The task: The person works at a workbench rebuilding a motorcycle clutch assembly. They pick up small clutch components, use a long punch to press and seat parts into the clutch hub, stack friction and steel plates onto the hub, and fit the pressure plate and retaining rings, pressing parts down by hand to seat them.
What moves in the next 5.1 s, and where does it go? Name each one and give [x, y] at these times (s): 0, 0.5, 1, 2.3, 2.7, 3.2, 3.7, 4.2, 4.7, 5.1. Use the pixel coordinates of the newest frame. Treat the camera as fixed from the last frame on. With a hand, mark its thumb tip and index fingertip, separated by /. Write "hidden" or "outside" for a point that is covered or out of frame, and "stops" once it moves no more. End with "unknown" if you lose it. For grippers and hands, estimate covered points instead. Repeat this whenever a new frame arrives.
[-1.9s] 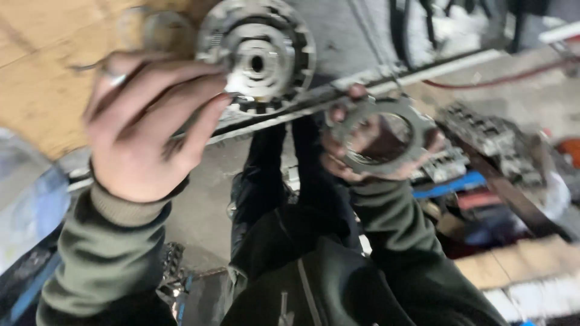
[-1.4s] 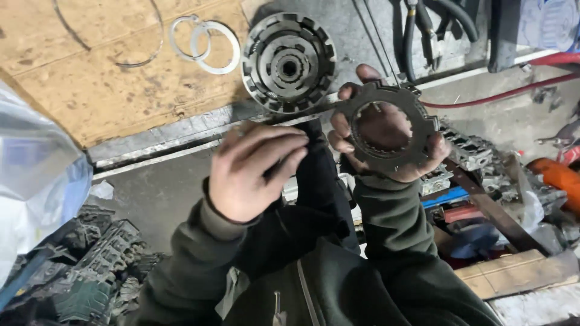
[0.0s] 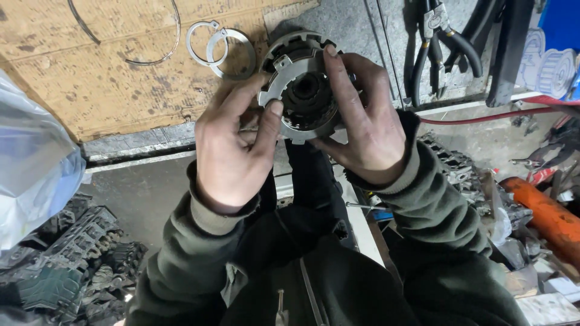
silver steel clutch plate with outer tabs: [304, 96] [301, 90] [299, 91] [305, 102] [310, 102] [287, 166] [251, 153] [171, 108] [166, 109] [163, 100]
dark splined clutch hub ring: [306, 89] [306, 89] [306, 89] [306, 89] [306, 89] [306, 89] [315, 82] [344, 98] [349, 112] [345, 148]
left hand: [276, 105]/[266, 77] [271, 88]/[257, 69] [265, 125]/[254, 67] [266, 131]/[258, 79] [270, 132]/[260, 88] [259, 186]/[252, 149] [214, 174]/[202, 150] [128, 132]/[105, 114] [122, 135]/[98, 109] [304, 162]/[297, 143]
right hand: [311, 141]/[331, 54] [311, 126]/[329, 41] [314, 124]/[330, 54] [332, 116]/[332, 107] [335, 117]/[334, 103] [320, 175]/[299, 164] [307, 106]/[277, 65] [325, 126]/[312, 75] [341, 128]/[344, 98] [333, 161]/[343, 142]

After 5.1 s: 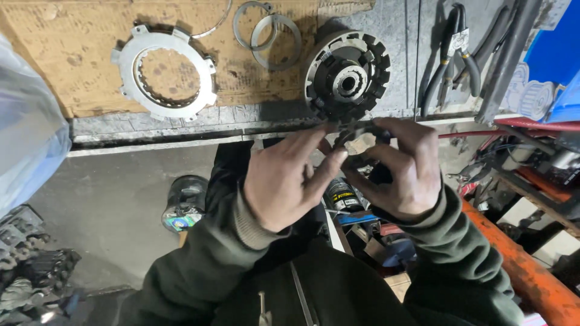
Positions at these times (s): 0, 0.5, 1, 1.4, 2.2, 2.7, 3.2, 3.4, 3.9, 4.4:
dark splined clutch hub ring: [362, 145] [358, 142] [367, 156] [383, 119] [399, 116] [380, 90] [369, 101] [361, 95] [351, 76] [350, 70]
left hand: [334, 154]/[324, 134] [348, 148]/[333, 133] [351, 149]/[341, 151] [347, 136]/[352, 97] [352, 137]/[361, 116] [347, 111]/[339, 79] [344, 107]/[335, 80] [340, 96]/[332, 71] [337, 81]/[325, 58] [336, 70]/[334, 44]
right hand: [350, 157]/[378, 137] [349, 162]/[378, 134] [353, 178]/[378, 128] [370, 163]/[390, 78] [388, 165]/[424, 72] [364, 106]/[402, 64] [374, 100]/[388, 73] [365, 116]/[392, 77] [367, 85]/[383, 58] [333, 113]/[373, 59]

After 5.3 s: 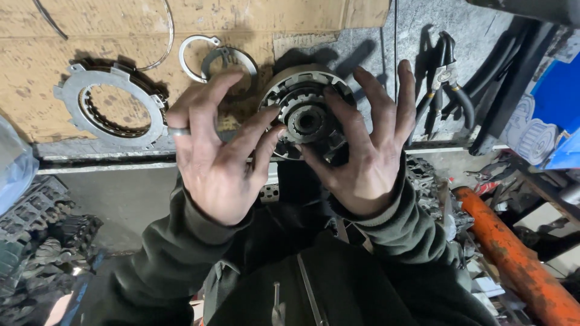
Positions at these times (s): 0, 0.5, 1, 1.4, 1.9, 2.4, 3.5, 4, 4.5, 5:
dark splined clutch hub ring: [306, 118] [304, 122] [300, 122] [298, 122] [279, 115] [278, 117] [291, 117] [311, 123] [336, 157] [331, 161]
left hand: [278, 132]/[273, 112] [275, 124]/[277, 112] [272, 127]/[270, 117] [264, 132]/[263, 121] [253, 147]/[247, 122] [252, 152]/[250, 126] [271, 143]/[268, 99] [199, 153]/[200, 131] [204, 185]/[201, 180] [207, 182]/[203, 175]
right hand: [305, 142]/[329, 96] [290, 143]/[337, 109] [305, 145]/[320, 96] [300, 134]/[299, 97] [285, 127]/[290, 97] [279, 122]/[295, 97] [294, 133]/[306, 80] [320, 145]/[317, 133] [370, 207]/[356, 149] [342, 210]/[346, 132]

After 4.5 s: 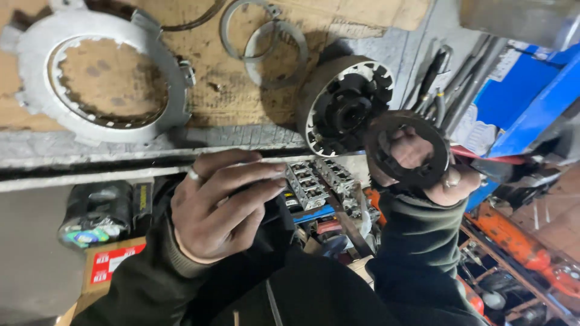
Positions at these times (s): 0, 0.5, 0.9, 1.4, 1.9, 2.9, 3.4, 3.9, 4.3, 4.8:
silver steel clutch plate with outer tabs: [101, 75] [101, 75] [101, 75] [101, 75] [101, 75] [101, 75] [101, 75] [133, 87] [141, 90] [141, 95]
dark splined clutch hub ring: [407, 149] [425, 149] [371, 111] [373, 108] [374, 103] [373, 113] [385, 120] [384, 124] stops
left hand: [264, 192]/[277, 183] [256, 189]/[260, 180] [253, 200]/[256, 185] [258, 200]/[259, 182] [258, 199]/[260, 181] [257, 206]/[272, 203] [197, 186]/[85, 132] [195, 156]/[89, 72] [203, 166]/[101, 44] [197, 175]/[118, 71]
right hand: [457, 189]/[412, 143] [450, 193]/[419, 125] [341, 137]/[395, 93] [348, 135]/[390, 89] [351, 133]/[392, 90] [351, 152]/[405, 99] [387, 155]/[427, 118] [381, 153]/[429, 119] [365, 208]/[399, 186] [250, 152]/[253, 101]

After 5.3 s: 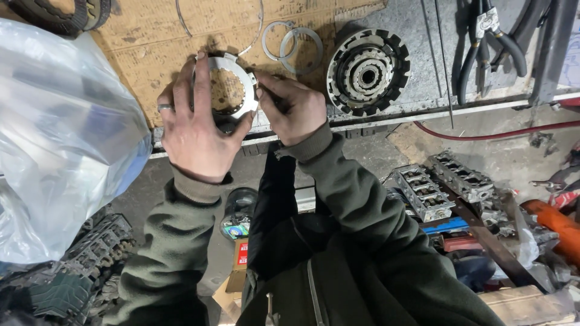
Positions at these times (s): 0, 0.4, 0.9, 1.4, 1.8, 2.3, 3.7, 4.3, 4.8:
silver steel clutch plate with outer tabs: [223, 90] [221, 89] [222, 86] [213, 96] [296, 125] [341, 114] [359, 74] [355, 81] [348, 106]
left hand: [247, 119]/[201, 59] [244, 115]/[188, 59] [248, 123]/[188, 51] [245, 126]/[171, 63] [289, 145]/[241, 72] [339, 109]/[331, 100] [342, 82]/[341, 46] [322, 74]/[336, 57] [315, 94]/[333, 76]
right hand: [261, 93]/[259, 70] [255, 90]/[253, 72] [256, 82]/[259, 69] [241, 106]/[253, 85] [334, 135]/[331, 122] [385, 123]/[386, 112] [417, 94]/[427, 61] [411, 92]/[419, 68] [399, 111]/[408, 92]

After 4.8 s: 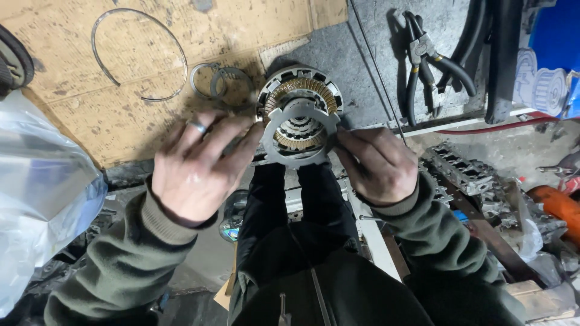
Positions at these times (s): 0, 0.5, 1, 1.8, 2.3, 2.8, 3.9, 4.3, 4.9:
silver steel clutch plate with outer tabs: [299, 135] [288, 160] [182, 123] [161, 118] [166, 115] [169, 114] [174, 113] [169, 113] [166, 112]
left hand: [241, 148]/[255, 129] [262, 172]/[259, 154] [144, 132]/[148, 121] [131, 124]/[133, 118] [136, 119]/[138, 119] [139, 113]/[139, 113] [147, 112]/[147, 112] [139, 116]/[142, 117] [143, 120]/[128, 109]
right hand: [342, 146]/[344, 131] [329, 164]/[331, 150] [295, 146]/[322, 74] [297, 144]/[318, 71] [298, 144]/[317, 71] [297, 140]/[316, 66] [296, 138]/[315, 64] [291, 136]/[317, 61] [304, 144]/[328, 72]

